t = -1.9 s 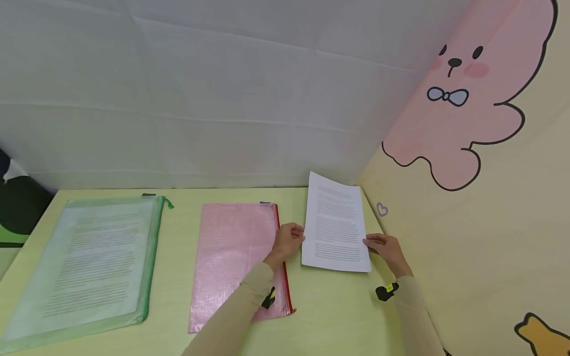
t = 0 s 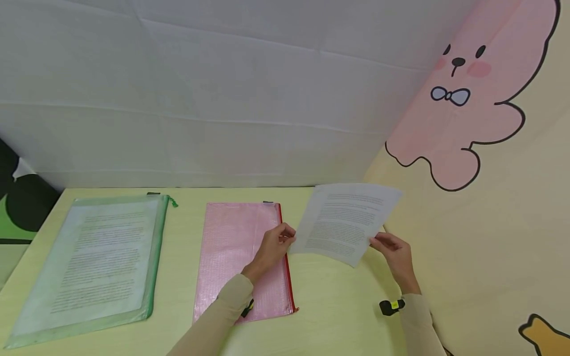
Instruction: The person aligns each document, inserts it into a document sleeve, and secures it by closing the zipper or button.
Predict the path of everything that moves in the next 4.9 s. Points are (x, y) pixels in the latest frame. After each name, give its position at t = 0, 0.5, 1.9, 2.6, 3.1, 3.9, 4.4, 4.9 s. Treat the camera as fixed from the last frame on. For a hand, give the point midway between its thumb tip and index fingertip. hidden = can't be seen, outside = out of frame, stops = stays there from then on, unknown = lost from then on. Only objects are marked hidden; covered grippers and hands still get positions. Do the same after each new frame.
white printed document: (341, 222) (338, 216) (331, 231) (329, 231) (322, 231) (311, 241) (306, 241) (299, 240)
pink document sleeve with red zipper: (244, 262) (244, 262) (244, 262) (239, 254) (233, 249) (234, 249) (236, 249) (239, 249)
left hand: (288, 237) (284, 229) (268, 244) (267, 242) (261, 239) (263, 235) (264, 235) (268, 235)
right hand: (363, 238) (360, 232) (356, 236) (354, 234) (347, 232) (338, 236) (333, 235) (327, 235)

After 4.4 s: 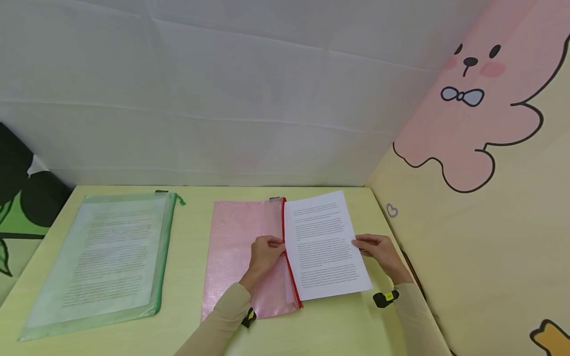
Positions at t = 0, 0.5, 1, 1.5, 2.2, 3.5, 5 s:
white printed document: (319, 247) (312, 247) (305, 248) (296, 249) (283, 252) (266, 257) (266, 259)
pink document sleeve with red zipper: (248, 259) (252, 259) (256, 259) (257, 259) (261, 258) (265, 258) (266, 260)
left hand: (277, 244) (281, 243) (283, 245) (284, 244) (287, 243) (290, 243) (293, 242)
right hand: (346, 240) (340, 240) (332, 242) (323, 243) (310, 244) (294, 250) (306, 265)

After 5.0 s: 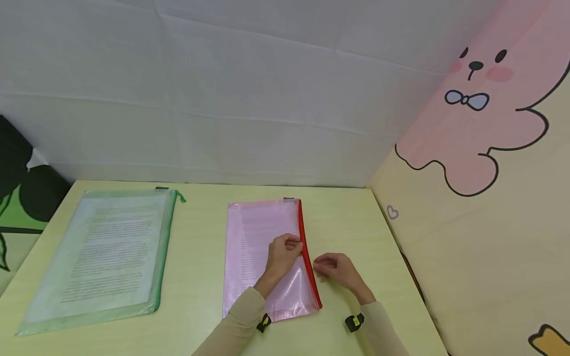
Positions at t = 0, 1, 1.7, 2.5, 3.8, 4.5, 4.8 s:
left hand: (294, 242) (292, 239) (297, 259) (301, 290) (293, 289) stops
right hand: (307, 265) (309, 294) (302, 289) (301, 282) (301, 282) (301, 276) (300, 273)

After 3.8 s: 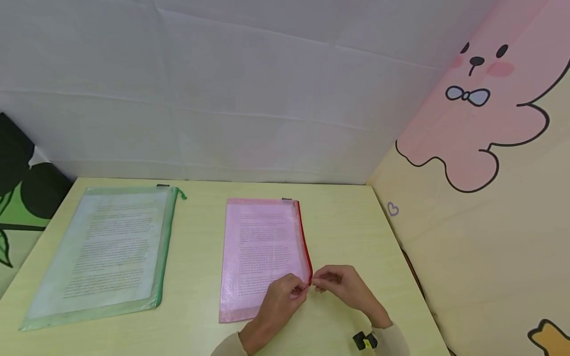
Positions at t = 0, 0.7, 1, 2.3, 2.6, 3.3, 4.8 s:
white printed document: (264, 257) (263, 256) (262, 257) (265, 261) (265, 262) (266, 264) (272, 270)
pink document sleeve with red zipper: (264, 258) (263, 257) (262, 258) (265, 262) (265, 263) (266, 265) (272, 271)
right hand: (305, 281) (305, 276) (304, 272) (304, 247) (304, 240) (304, 227) (308, 217)

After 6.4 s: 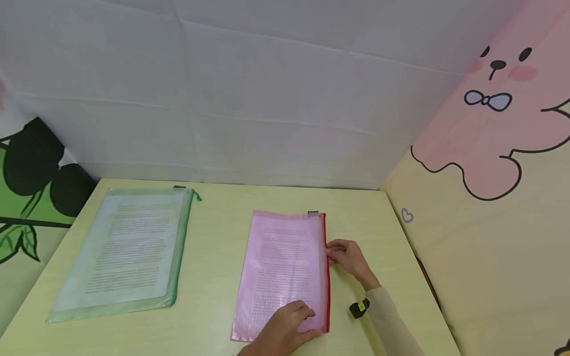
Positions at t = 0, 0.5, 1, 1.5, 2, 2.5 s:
white printed document: (284, 274) (287, 272) (286, 268) (288, 266) (278, 255) (266, 242)
pink document sleeve with red zipper: (284, 275) (287, 273) (286, 269) (288, 267) (278, 256) (266, 242)
left hand: (309, 324) (271, 290) (236, 264) (238, 258) (230, 246) (219, 234)
right hand: (317, 249) (318, 249) (319, 245) (321, 241) (312, 230) (298, 218)

